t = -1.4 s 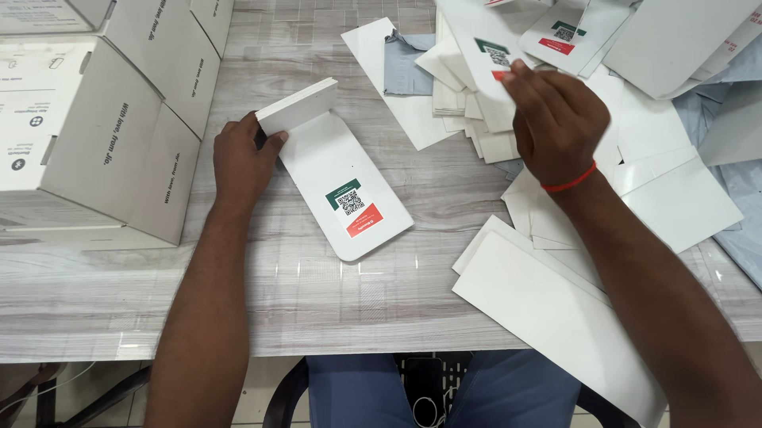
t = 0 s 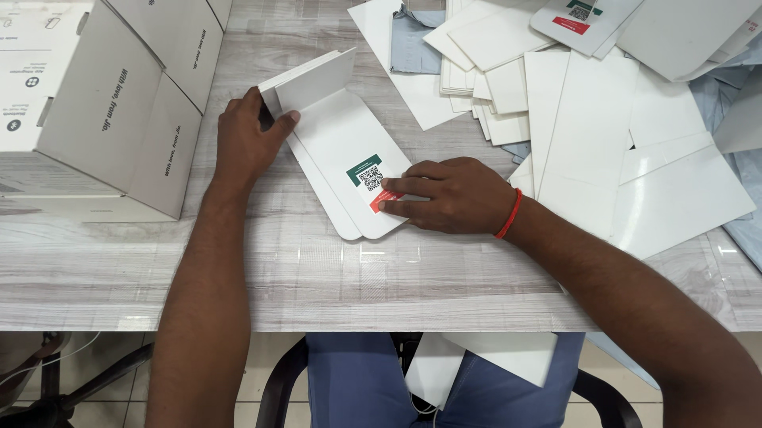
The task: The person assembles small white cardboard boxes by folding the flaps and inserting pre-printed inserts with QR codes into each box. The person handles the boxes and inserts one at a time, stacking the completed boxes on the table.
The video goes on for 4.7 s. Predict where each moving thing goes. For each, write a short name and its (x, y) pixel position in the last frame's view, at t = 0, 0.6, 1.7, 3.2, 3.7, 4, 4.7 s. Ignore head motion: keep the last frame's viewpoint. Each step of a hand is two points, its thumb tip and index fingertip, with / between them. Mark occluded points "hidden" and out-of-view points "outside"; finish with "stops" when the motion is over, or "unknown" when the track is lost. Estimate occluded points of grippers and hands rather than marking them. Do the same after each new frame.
left hand: (298, 118)/(273, 111) (290, 116)/(272, 112) (285, 113)/(270, 107) (286, 119)/(271, 99) (284, 110)/(270, 100) stops
right hand: (406, 215)/(384, 204) (401, 225)/(378, 205) (398, 227)/(376, 210) (399, 232)/(377, 212) (460, 373)/(438, 351) (443, 374)/(440, 365) (466, 342)/(463, 336)

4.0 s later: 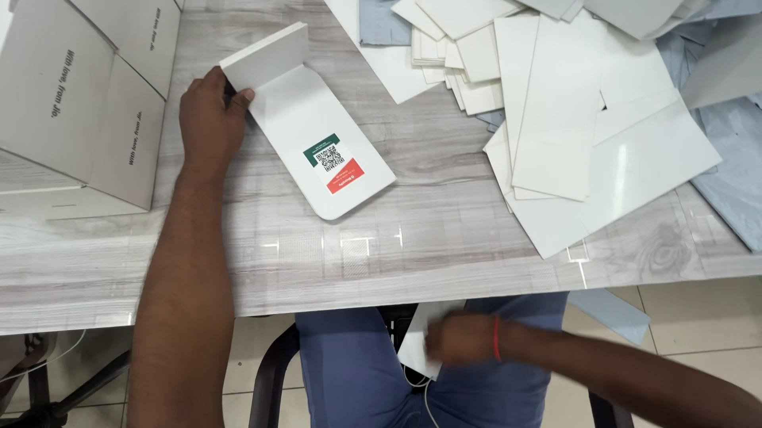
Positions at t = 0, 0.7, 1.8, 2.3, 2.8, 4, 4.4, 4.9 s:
white folded QR code card: (637, 14) (637, 14) hidden hidden outside (307, 145) (312, 130) (309, 127)
long white sheet: (419, 341) (432, 343) (548, 73) stops
left hand: (253, 93)/(238, 83) (249, 91)/(233, 84) (247, 97)/(232, 84) (252, 97)/(236, 86) (252, 95)/(235, 85) (239, 103)/(233, 82) (241, 103)/(236, 81) (237, 99)/(233, 56)
right hand: (431, 346)/(428, 338) (452, 314)/(449, 308) unknown

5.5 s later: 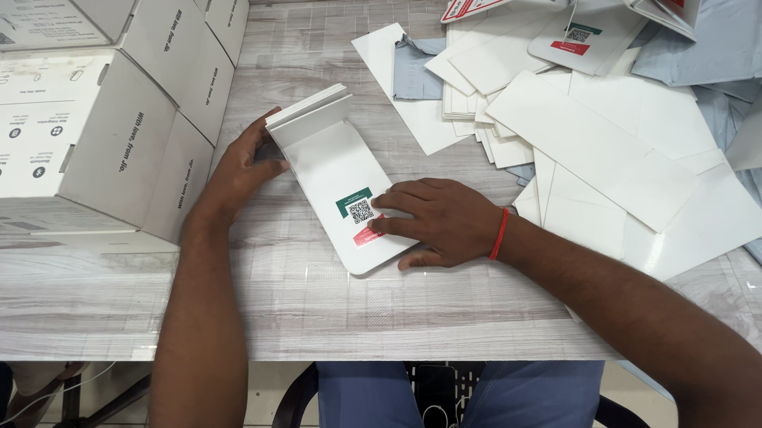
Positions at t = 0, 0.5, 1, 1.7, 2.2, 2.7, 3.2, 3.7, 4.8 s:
white folded QR code card: hidden hidden hidden hidden outside outside outside hidden (347, 181)
left hand: (286, 167)/(280, 114) (290, 139)/(277, 124) (289, 140)/(272, 126) (289, 140)/(274, 126) (287, 141)/(274, 127) (289, 141)/(276, 124) (288, 142)/(276, 129) (289, 144)/(278, 127) (281, 157)/(281, 119)
right hand: (395, 262)/(376, 225) (394, 256)/(374, 218) (393, 255)/(373, 217) (394, 249)/(373, 212) outside (623, 28)/(624, 7) (641, 17)/outside unknown

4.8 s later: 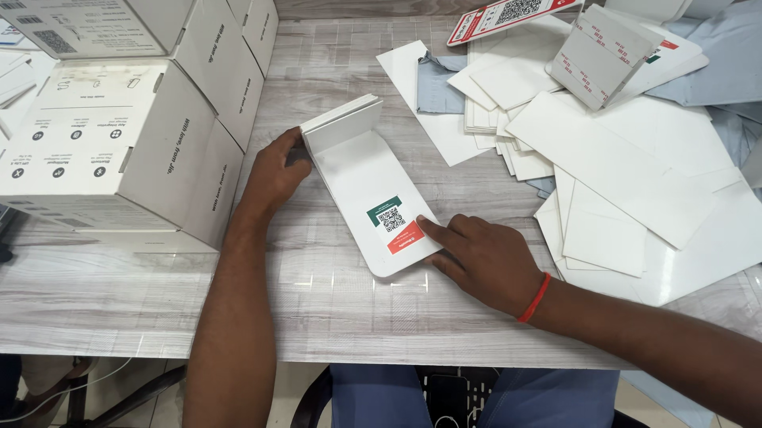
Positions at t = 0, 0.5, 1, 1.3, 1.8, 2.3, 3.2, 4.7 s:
white folded QR code card: (655, 57) (655, 57) (655, 57) (655, 57) (655, 57) (655, 57) (640, 55) (419, 209)
right hand: (431, 264)/(423, 222) (426, 269)/(415, 221) (427, 262)/(417, 218) (427, 261)/(415, 220) (428, 261)/(414, 217) (428, 261)/(414, 217) (627, 76)/(655, 46) (449, 255)/(429, 201)

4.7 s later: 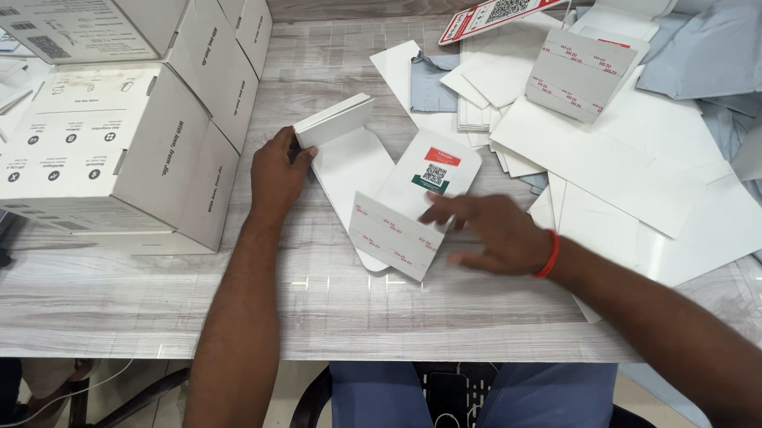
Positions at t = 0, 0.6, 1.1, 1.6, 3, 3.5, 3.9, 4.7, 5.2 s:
white folded QR code card: (417, 202) (411, 201) (405, 173) (366, 192) (362, 182) (361, 182) (364, 184) stops
right hand: (448, 249)/(427, 196) (475, 169)/(465, 159) (441, 233)/(435, 230) (370, 271)/(361, 263) (372, 294)/(360, 254) (373, 280)/(363, 242) (392, 205)/(392, 157) (392, 204)/(387, 161) (487, 119)/(495, 70)

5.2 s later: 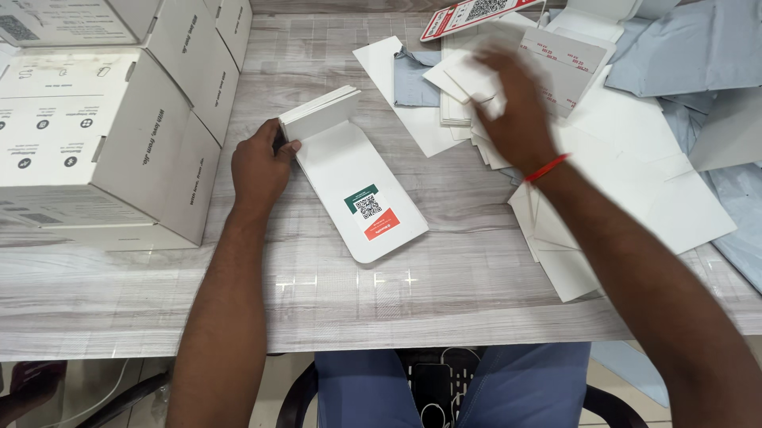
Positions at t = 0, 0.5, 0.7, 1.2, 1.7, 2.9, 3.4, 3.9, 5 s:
white folded QR code card: (569, 65) (578, 47) (610, 109) (554, 112) (554, 111) (347, 193) (348, 188) (349, 183) (348, 181)
left hand: (298, 144)/(285, 125) (297, 147)/(284, 127) (298, 147)/(285, 127) (299, 146)/(285, 128) (297, 145)/(285, 125) (292, 147)/(287, 122) (294, 149)/(288, 123) (288, 157)/(285, 117) (263, 132)/(263, 124)
right hand: (469, 112)/(476, 65) (582, 92)/(623, 31) (537, 92)/(577, 24) (580, 160)/(589, 104) (585, 163)/(611, 100) (376, 289)/(374, 237) (381, 276)/(374, 234) (385, 270)/(375, 229) (396, 153)/(394, 123)

